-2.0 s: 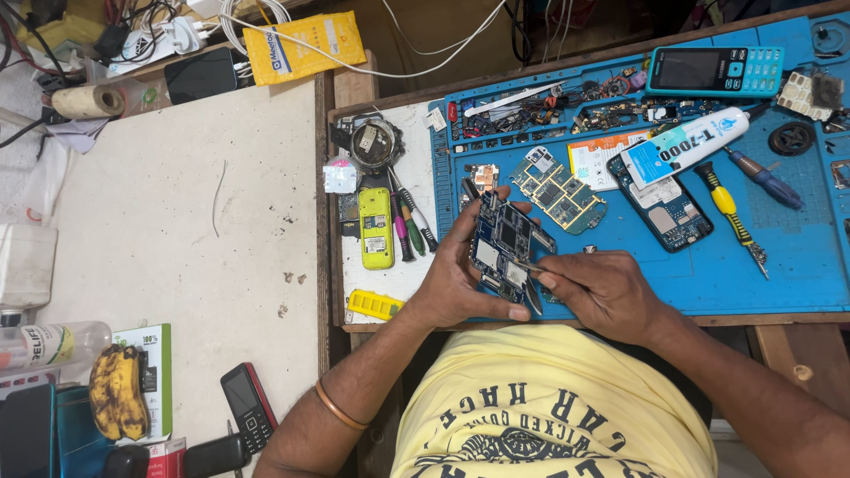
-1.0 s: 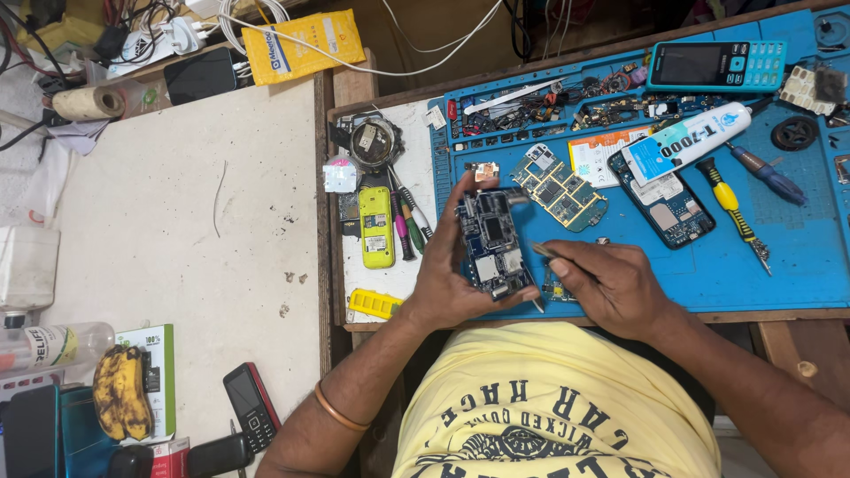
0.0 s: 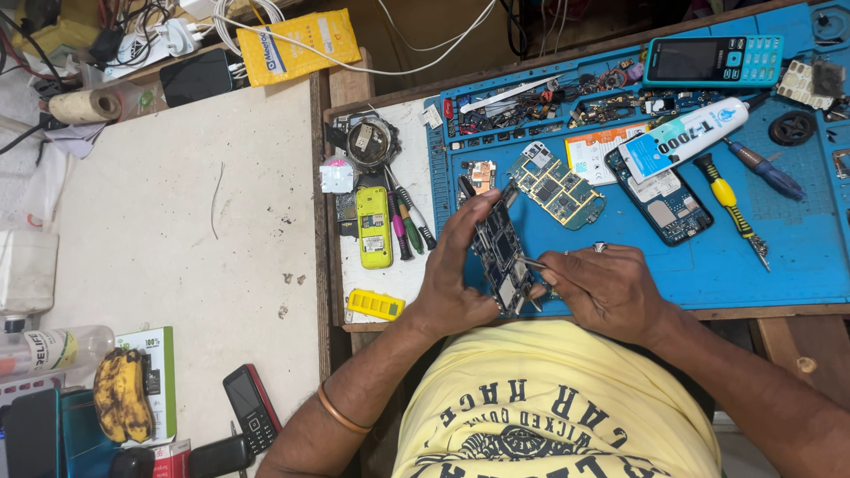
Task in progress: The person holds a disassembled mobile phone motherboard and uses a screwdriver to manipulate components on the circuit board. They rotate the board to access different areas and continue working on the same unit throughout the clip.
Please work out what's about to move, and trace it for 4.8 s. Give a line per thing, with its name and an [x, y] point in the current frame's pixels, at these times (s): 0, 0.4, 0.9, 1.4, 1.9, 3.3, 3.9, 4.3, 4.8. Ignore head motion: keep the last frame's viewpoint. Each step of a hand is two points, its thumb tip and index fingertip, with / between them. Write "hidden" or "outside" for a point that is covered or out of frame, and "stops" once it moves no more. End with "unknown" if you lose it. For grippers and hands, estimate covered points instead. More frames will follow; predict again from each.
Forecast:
blue phone motherboard: [503, 256] [501, 254] [504, 244] [486, 226] [501, 231] [515, 247] [509, 249] [500, 246] [500, 248]
thin metal screwdriver tool: [545, 268] [542, 270] [540, 269] [558, 251] [540, 251] [534, 268] [537, 271] [541, 268] [544, 266]
left hand: [532, 295]/[485, 204] [535, 315]/[490, 191] [515, 312]/[513, 195] [451, 251]/[512, 203] [454, 240]/[532, 230] [485, 280]/[547, 247] [514, 316]/[521, 198] [527, 312]/[502, 183] [530, 312]/[501, 181]
right hand: [545, 276]/[540, 260] [547, 279]/[545, 261] [547, 278]/[539, 260] [555, 265]/[551, 238] [547, 265]/[534, 235] [549, 278]/[544, 260] [543, 283]/[540, 272] [544, 278]/[540, 265] [545, 276]/[542, 259]

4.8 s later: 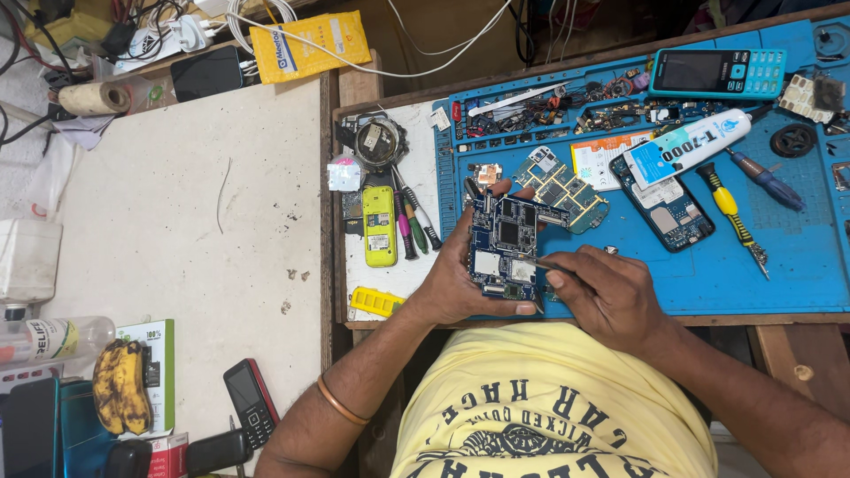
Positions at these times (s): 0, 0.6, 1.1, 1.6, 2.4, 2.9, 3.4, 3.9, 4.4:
blue phone motherboard: [505, 247] [509, 250] [511, 250] [502, 242] [479, 221] [496, 236] [524, 248] [539, 228] [539, 228]
thin metal screwdriver tool: [547, 267] [545, 268] [541, 267] [562, 241] [566, 256] [583, 237] [575, 242] [585, 222] [587, 221]
left hand: [533, 311]/[507, 181] [533, 312]/[512, 189] [534, 315]/[516, 193] [528, 309]/[502, 183] [465, 264]/[505, 186] [517, 298]/[503, 180] [544, 306]/[508, 193] [518, 273]/[512, 210] [529, 306]/[515, 274]
right hand: [548, 276]/[546, 260] [545, 276]/[543, 261] [554, 272]/[553, 262] [569, 251]/[563, 248] [561, 267]/[555, 253] [568, 248]/[556, 229] [558, 254]/[546, 248] [569, 240]/[553, 232] [567, 238]/[558, 235]

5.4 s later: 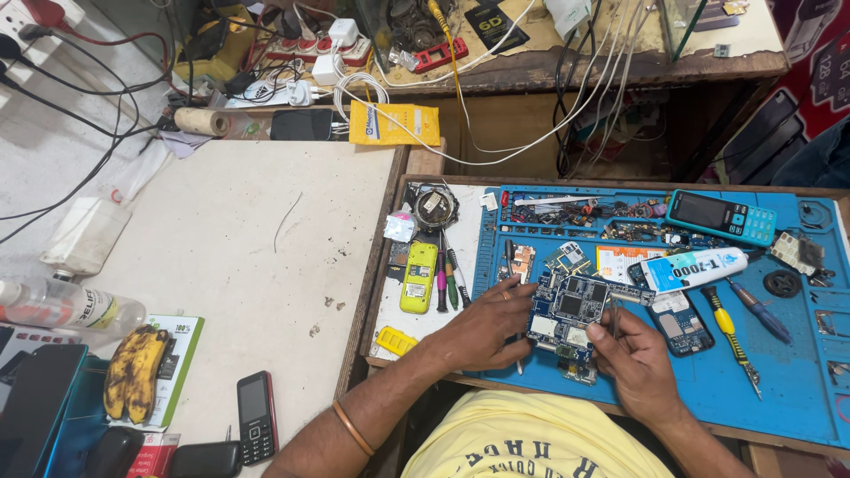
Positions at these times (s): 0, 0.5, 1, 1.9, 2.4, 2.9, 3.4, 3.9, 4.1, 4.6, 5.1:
blue phone motherboard: [568, 316] [570, 314] [565, 314] [527, 272] [543, 284] [544, 290] [546, 292] [544, 289] [544, 290] [545, 296] [548, 301]
thin metal screwdriver tool: [616, 323] [617, 319] [612, 320] [583, 317] [573, 319] [581, 319] [578, 319] [577, 317] [577, 318] stops
long metal blade tool with black handle: [513, 312] [518, 357] stops
left hand: [526, 346]/[522, 333] [545, 383]/[538, 259] [552, 343]/[545, 263] [525, 291]/[503, 249] [538, 307]/[523, 257] [536, 309]/[522, 257] [537, 314]/[529, 260] [540, 314]/[525, 260] [541, 316]/[526, 259] [546, 323]/[528, 267] [547, 330]/[529, 274]
right hand: [595, 330]/[584, 324] [597, 329]/[589, 328] [594, 330]/[583, 326] [587, 336]/[580, 313] [580, 342]/[579, 317] [583, 337]/[588, 315] [584, 338]/[587, 321] [581, 335]/[583, 316] stops

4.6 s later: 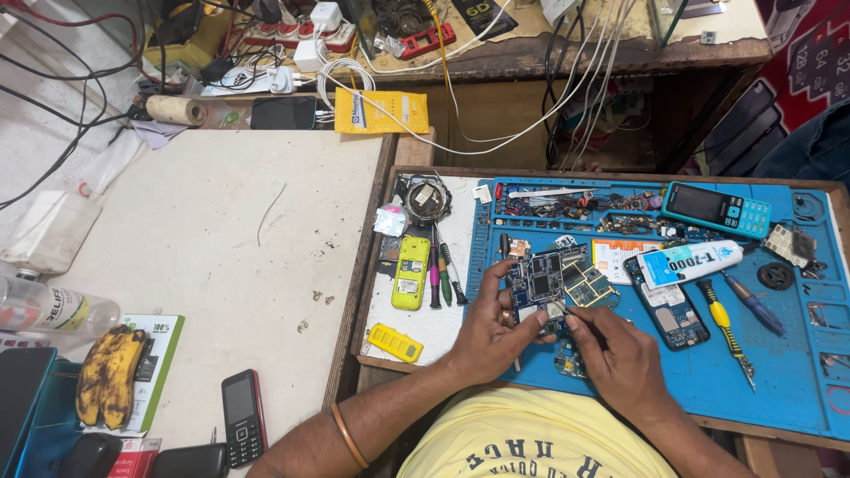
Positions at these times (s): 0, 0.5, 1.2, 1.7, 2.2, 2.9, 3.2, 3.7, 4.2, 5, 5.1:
blue phone motherboard: [538, 288] [541, 293] [520, 265] [545, 294] [552, 326] [526, 291] [529, 294] [529, 293] [530, 295] [537, 302] [537, 303]
thin metal screwdriver tool: [567, 312] [573, 316] [565, 311] [594, 318] [607, 320] [587, 307] [576, 307] [574, 302] [574, 310] [569, 308] [566, 310]
left hand: [539, 316]/[520, 259] [540, 323]/[522, 267] [520, 285]/[511, 255] [537, 305]/[534, 277] [545, 354]/[556, 314] [523, 290]/[530, 265] [526, 292]/[536, 271] [526, 293]/[536, 274] [526, 294]/[536, 280] [522, 292]/[541, 288] [525, 294]/[542, 291]
right hand: [572, 325]/[576, 314] [575, 321]/[581, 322] [573, 327]/[575, 312] [581, 321]/[581, 307] [587, 320]/[583, 319] [588, 319]/[586, 296] [580, 324]/[580, 300] [579, 322]/[581, 297] [574, 324]/[577, 303] stops

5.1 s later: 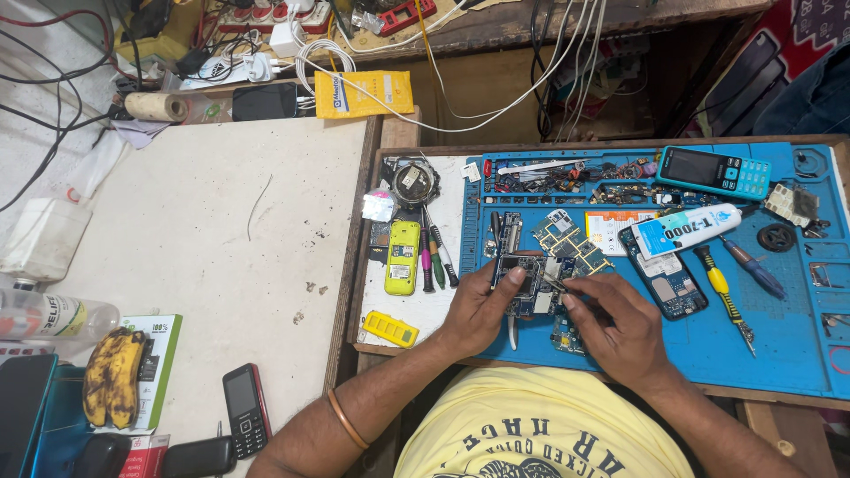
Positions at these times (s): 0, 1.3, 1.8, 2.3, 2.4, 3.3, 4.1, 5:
blue phone motherboard: [531, 281] [539, 281] [516, 269] [546, 281] [546, 277] [519, 260] [524, 263] [516, 264]
thin metal screwdriver tool: [562, 287] [574, 287] [584, 284] [598, 288] [597, 281] [558, 289] stops
left hand: [518, 273]/[536, 269] [524, 283]/[541, 275] [524, 277]/[519, 261] [529, 295]/[526, 255] [539, 305]/[537, 265] [532, 290]/[525, 256] [526, 286]/[520, 257] [510, 260]/[515, 249]
right hand: [568, 303]/[570, 283] [581, 300]/[578, 289] [588, 297]/[589, 281] [582, 297]/[585, 275] [588, 292]/[590, 269] [569, 309]/[564, 282] [570, 301]/[570, 278] [575, 304]/[576, 286]

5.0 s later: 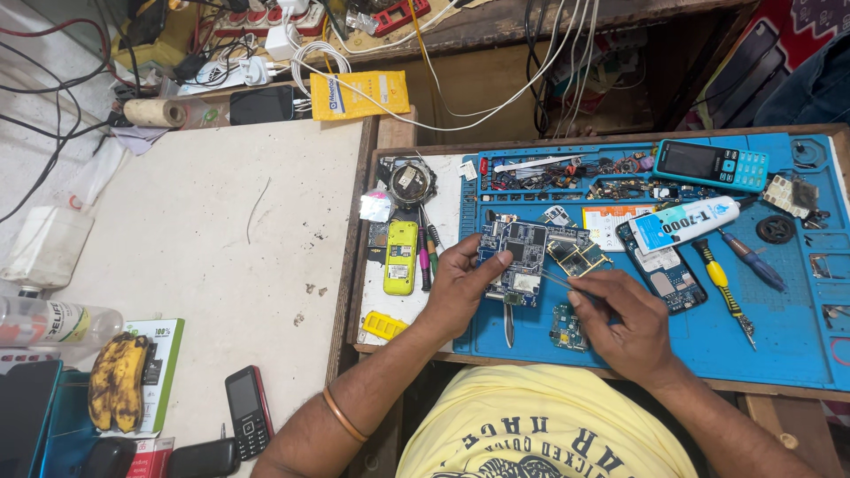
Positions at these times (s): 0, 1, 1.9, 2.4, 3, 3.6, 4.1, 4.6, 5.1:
blue phone motherboard: [513, 260] [519, 267] [533, 253] [530, 252] [535, 269] [541, 270] [540, 255] [534, 257] [532, 263]
thin metal screwdriver tool: [560, 281] [556, 286] [577, 275] [572, 278] [558, 290] [562, 290] [581, 277] [574, 276] [567, 287]
left hand: [507, 256]/[512, 245] [516, 267]/[520, 250] [541, 299]/[543, 266] [525, 281]/[535, 261] [518, 271]/[532, 271] [530, 289]/[538, 279] [526, 281]/[541, 269] [519, 274]/[530, 272] [511, 267]/[529, 273]

